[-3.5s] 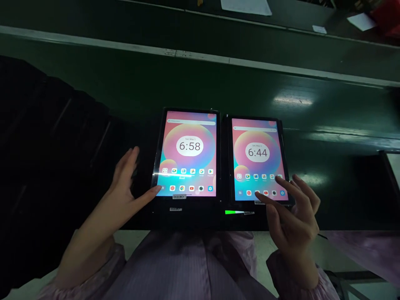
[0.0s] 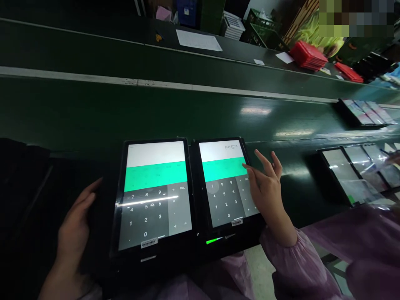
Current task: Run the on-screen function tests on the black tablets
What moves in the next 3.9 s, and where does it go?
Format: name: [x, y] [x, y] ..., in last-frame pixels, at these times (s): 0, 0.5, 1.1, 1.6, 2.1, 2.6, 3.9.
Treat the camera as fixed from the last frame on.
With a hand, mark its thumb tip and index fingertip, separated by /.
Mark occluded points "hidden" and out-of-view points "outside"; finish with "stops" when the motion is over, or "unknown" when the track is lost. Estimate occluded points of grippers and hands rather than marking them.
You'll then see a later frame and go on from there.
left hand: [98, 188]/[102, 179] [104, 165]/[108, 155] [124, 182]/[121, 158] [127, 185]/[125, 161] [124, 183]/[125, 162] [116, 181]/[118, 162] [111, 158]/[107, 137]
right hand: [247, 170]/[236, 165] [203, 185]/[191, 177] [179, 178]/[170, 171] [151, 202]/[139, 195] [172, 178]/[166, 172] [185, 175]/[177, 168] [250, 181]/[251, 172]

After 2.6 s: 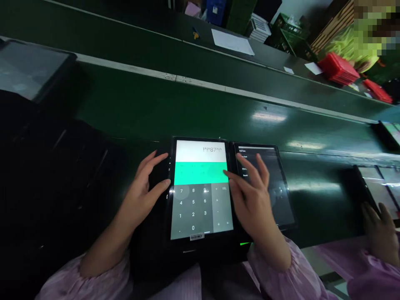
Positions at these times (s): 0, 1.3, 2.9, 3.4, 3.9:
black tablet: [201, 188] [190, 193] stops
black tablet: [264, 187] [256, 193] stops
left hand: [167, 174]/[166, 156] [159, 151]/[155, 130] [164, 154]/[157, 134] [166, 148]/[163, 133] [167, 159]/[162, 134]
right hand: [235, 179]/[222, 170] [288, 192]/[282, 182] [255, 172]/[248, 163] [268, 181]/[255, 173] [266, 183]/[256, 175]

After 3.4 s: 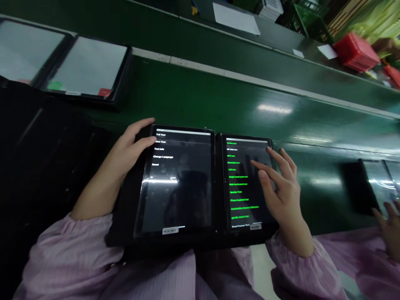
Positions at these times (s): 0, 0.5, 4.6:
black tablet: [179, 180] [179, 179] [333, 185]
left hand: [154, 134]/[152, 118] [155, 145]/[151, 118] [119, 244]/[138, 205]
right hand: [260, 170]/[248, 162] [259, 172]/[249, 164] [246, 211]/[237, 199]

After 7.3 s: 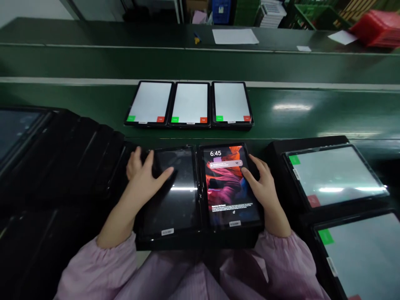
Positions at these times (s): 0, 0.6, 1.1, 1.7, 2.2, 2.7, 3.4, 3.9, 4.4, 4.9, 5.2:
left hand: [170, 165]/[153, 151] [194, 150]/[190, 142] [164, 225]/[160, 190] [152, 222]/[130, 182] [151, 196]/[126, 173] [151, 222]/[127, 187] [152, 211]/[124, 186] [147, 219]/[126, 190] [140, 218]/[120, 187] [146, 206]/[126, 183] [129, 185]/[127, 174]
right hand: [241, 166]/[245, 155] [243, 166]/[245, 156] [247, 165]/[245, 157] [242, 221]/[231, 220] [252, 212]/[238, 208] [245, 219]/[235, 219] [240, 217]/[229, 215] [222, 225]/[213, 219] [235, 219]/[222, 215] [243, 197]/[233, 192] [245, 177]/[238, 177]

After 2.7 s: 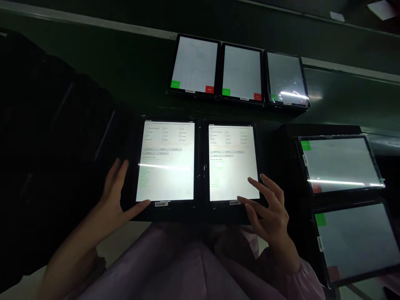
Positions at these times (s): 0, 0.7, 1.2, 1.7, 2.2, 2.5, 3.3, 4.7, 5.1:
black tablet: [166, 162] [166, 162] [166, 162] [166, 162] [166, 162] [166, 163] [167, 161] [181, 161] [181, 161]
left hand: [149, 195]/[121, 158] [150, 185]/[118, 157] [145, 192]/[120, 161] [138, 190]/[113, 157] [143, 180]/[120, 154] [124, 156]/[120, 143] [126, 153]/[125, 146] [135, 152]/[136, 144] [141, 152]/[144, 145]
right hand: [247, 201]/[237, 200] [243, 198]/[231, 195] [222, 204]/[215, 198] [238, 199]/[226, 195] [249, 179]/[238, 174] [254, 160]/[244, 159] [248, 163]/[238, 162] [233, 159]/[222, 153] [200, 156]/[195, 152]

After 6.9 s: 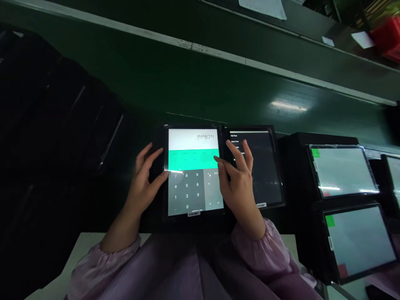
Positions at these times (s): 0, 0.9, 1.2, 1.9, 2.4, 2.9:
left hand: [166, 168]/[162, 150] [163, 149]/[162, 137] [169, 140]/[164, 123] [163, 143]/[160, 126] [166, 144]/[160, 125] [165, 138]/[161, 123]
right hand: [221, 163]/[210, 159] [281, 160]/[277, 150] [282, 170]/[281, 163] [234, 192]/[226, 185] [275, 176]/[261, 172] [254, 153]/[245, 145]

